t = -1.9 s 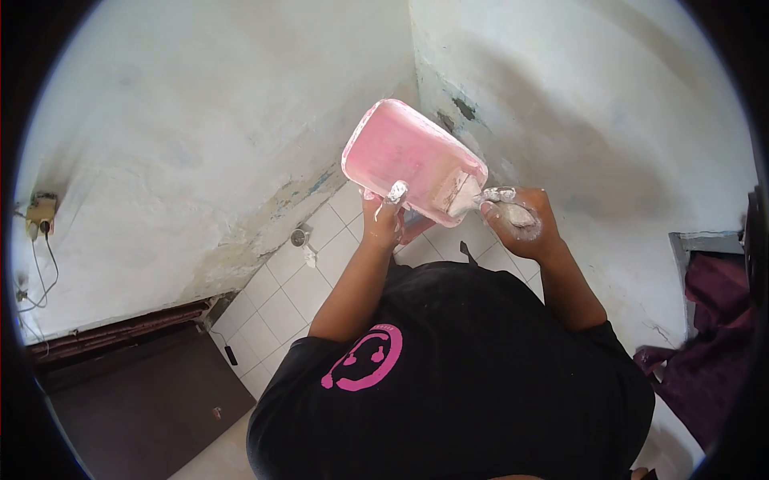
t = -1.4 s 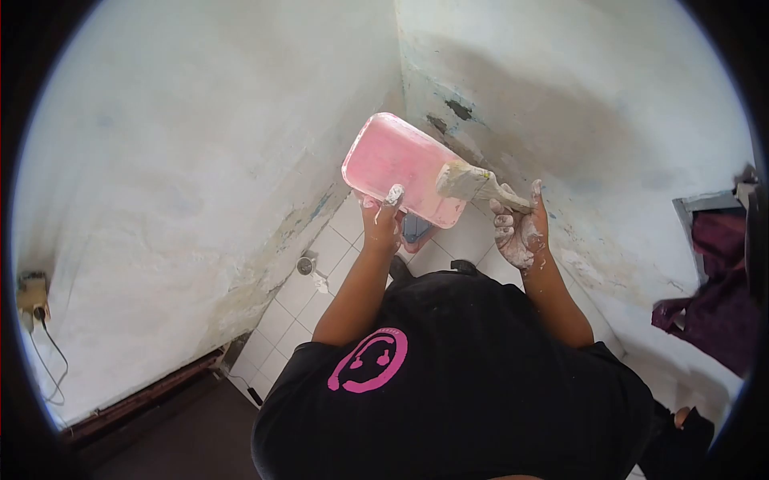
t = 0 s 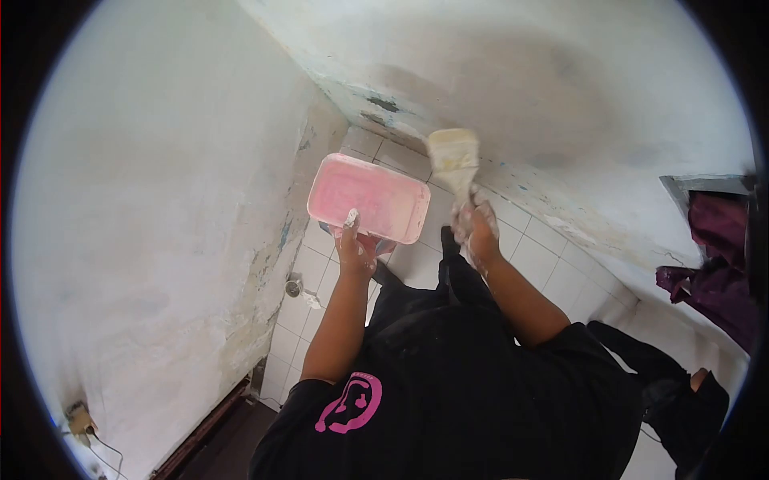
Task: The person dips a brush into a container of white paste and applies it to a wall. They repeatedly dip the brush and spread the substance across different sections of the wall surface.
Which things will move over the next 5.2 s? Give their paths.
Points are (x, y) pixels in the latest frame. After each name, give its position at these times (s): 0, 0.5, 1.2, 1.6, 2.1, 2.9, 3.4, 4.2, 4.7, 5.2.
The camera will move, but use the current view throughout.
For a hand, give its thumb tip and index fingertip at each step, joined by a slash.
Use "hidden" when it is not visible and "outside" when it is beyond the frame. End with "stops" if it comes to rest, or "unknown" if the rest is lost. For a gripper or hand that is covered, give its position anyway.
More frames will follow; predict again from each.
pink plastic container: (368, 198) (369, 214) (363, 229) (364, 228) (352, 226) (369, 204) (400, 197) (425, 309) (446, 386) (436, 383)
wide paintbrush: (458, 170) (489, 141) (524, 109) (488, 139) (542, 90) (505, 128) (506, 143) (510, 359) (502, 409) (511, 379)
left hand: (354, 214)/(350, 197) (357, 226)/(346, 212) (349, 243)/(345, 224) (349, 249)/(340, 226) (332, 246)/(332, 222) (352, 228)/(342, 200) (384, 222)/(379, 196) (425, 343)/(394, 308) (451, 406)/(420, 382) (444, 401)/(411, 382)
right hand: (462, 201)/(459, 184) (482, 153)/(479, 156) (510, 128)/(504, 132) (478, 147)/(472, 152) (526, 112)/(517, 112) (499, 139)/(490, 139) (502, 152)/(496, 162) (543, 374)/(522, 363) (512, 413)/(511, 408) (557, 372)/(543, 370)

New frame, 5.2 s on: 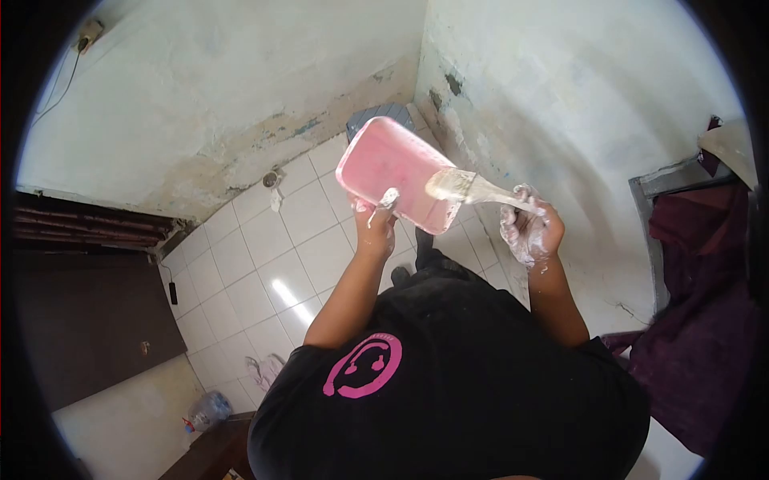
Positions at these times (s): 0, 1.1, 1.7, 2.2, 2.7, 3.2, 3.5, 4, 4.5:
pink plastic container: (399, 174) (429, 70) (379, 49) (397, 54) (400, 56) (411, 47) (419, 31) stops
wide paintbrush: (478, 190) (555, 79) (561, 71) (541, 82) (572, 66) (585, 29) outside outside (514, 16)
left hand: (393, 195)/(373, 171) (416, 68)/(408, 62) (365, 46)/(362, 40) (383, 50)/(381, 45) (387, 53)/(381, 48) (397, 45)/(396, 39) (399, 29)/(402, 25) stops
right hand: (527, 200)/(513, 196) (535, 91)/(536, 90) (549, 63)/(548, 67) (522, 80)/(524, 83) (547, 68)/(549, 73) (572, 35)/(574, 35) (569, 5)/outside outside (511, 9)/(516, 10)

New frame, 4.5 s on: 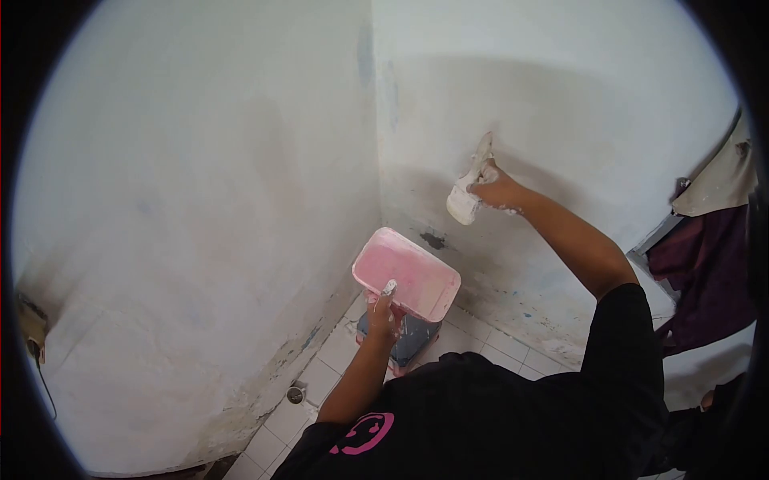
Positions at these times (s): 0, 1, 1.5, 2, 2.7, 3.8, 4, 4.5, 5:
pink plastic container: (406, 275) (399, 279) (400, 280) (399, 277) (389, 274) (375, 268) (378, 271) (358, 280) (343, 337)
wide paintbrush: (470, 186) (467, 116) (495, 115) (498, 142) (433, 254) (393, 278) (386, 257) (430, 255) (354, 225)
left hand: (393, 285)/(388, 272) (391, 290)/(382, 280) (388, 291)/(379, 278) (388, 288)/(376, 272) (383, 285)/(369, 267) (370, 285)/(355, 267) (373, 286)/(356, 265) (356, 301)/(335, 284) (338, 361)/(325, 345)
right hand: (466, 182)/(467, 174) (464, 132)/(455, 124) (493, 136)/(483, 121) (499, 154)/(497, 139) (440, 252)/(446, 241) (394, 276)/(392, 272) (383, 273)/(385, 271) (445, 250)/(427, 238) (350, 232)/(332, 208)

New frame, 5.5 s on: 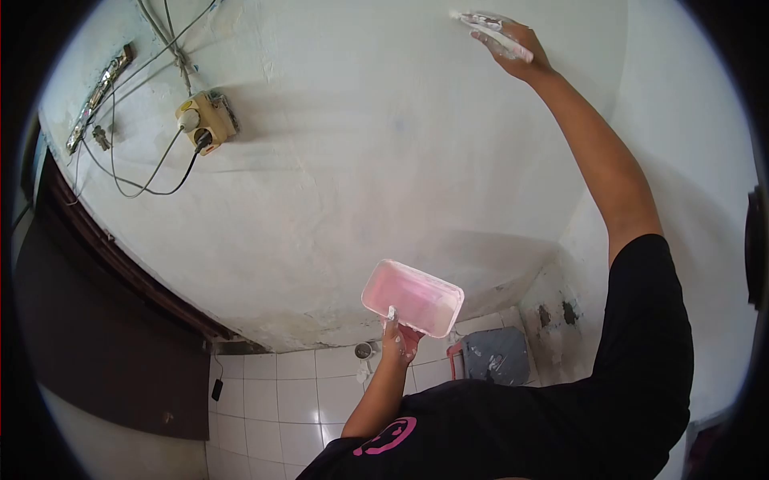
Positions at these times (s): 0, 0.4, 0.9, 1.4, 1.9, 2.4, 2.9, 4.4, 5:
pink plastic container: (412, 299) (376, 289) (361, 285) (349, 273) (331, 267) (308, 259) (308, 248) (298, 227) (294, 225)
wide paintbrush: (490, 31) (474, 114) (447, 174) (309, 18) (297, 32) (331, 97) (325, 132) (327, 144) (333, 138)
left hand: (389, 309)/(405, 297) (350, 294)/(369, 286) (335, 290)/(350, 280) (324, 281)/(340, 273) (306, 274)/(315, 267) (283, 263)/(298, 257) (282, 248)/(304, 246) (276, 219)/(293, 221) (272, 208)/(294, 210)
right hand: (480, 41)/(470, 31) (477, 120)/(464, 114) (449, 171)/(448, 167) (311, 24)/(302, 21) (303, 46)/(297, 41) (334, 104)/(323, 103) (327, 134)/(313, 133) (333, 149)/(313, 146) (340, 143)/(321, 143)

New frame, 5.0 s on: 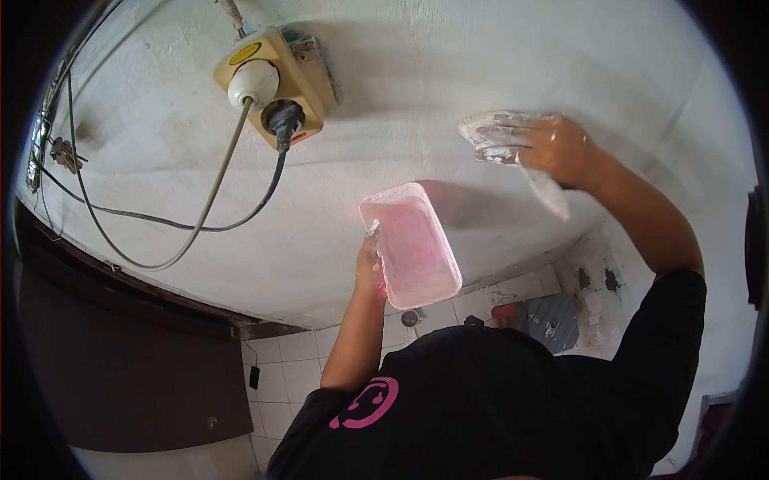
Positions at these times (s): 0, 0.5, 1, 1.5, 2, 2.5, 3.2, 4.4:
pink plastic container: (410, 245) (411, 245) (414, 251) (416, 245) (423, 247) (390, 260) (370, 275) (408, 243)
wide paintbrush: (511, 149) (489, 190) (501, 138) (448, 27) outside (429, 49) (438, 21) outside
left hand: (376, 225)/(397, 219) (375, 224)/(396, 217) (380, 236)/(392, 221) (378, 241)/(391, 227) (377, 242)/(388, 228) (348, 255)/(353, 237) (338, 268)/(342, 244) (364, 237)/(377, 217)
right hand: (519, 158)/(495, 154) (495, 196)/(481, 191) (510, 146)/(495, 138) (457, 37)/(439, 18) outside (457, 57)/(432, 49) (450, 43)/(435, 24) outside

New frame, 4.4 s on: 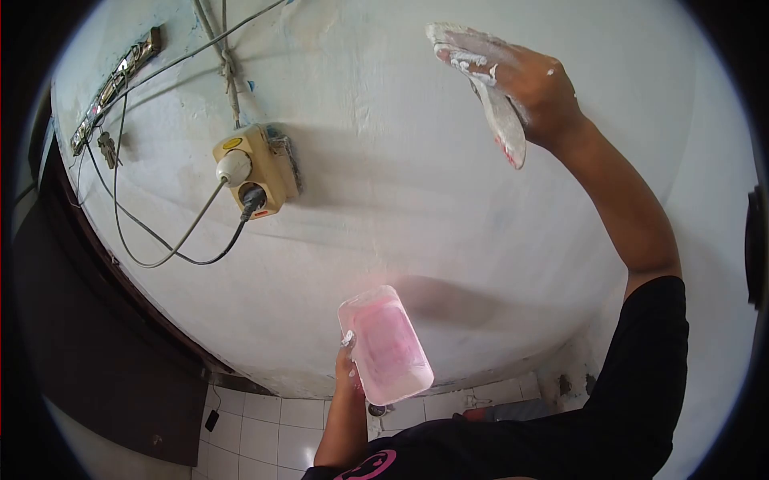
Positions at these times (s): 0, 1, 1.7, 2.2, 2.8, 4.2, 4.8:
pink plastic container: (386, 346) (372, 330) (376, 342) (386, 352) (396, 381) (358, 399) (361, 392)
wide paintbrush: (481, 78) (488, 89) (480, 126) (514, 91) (511, 171) (438, 274) (467, 329)
left hand: (351, 334)/(365, 319) (336, 316)/(348, 301) (342, 326)/(352, 308) (354, 338)/(359, 320) (370, 376)/(374, 363) (335, 391)/(345, 386) (342, 382)/(352, 380)
right hand: (485, 104)/(456, 78) (489, 97)/(473, 87) (487, 139)/(474, 126) (510, 101)/(500, 89) (508, 178)/(500, 168) (441, 287)/(433, 280) (480, 328)/(476, 323)

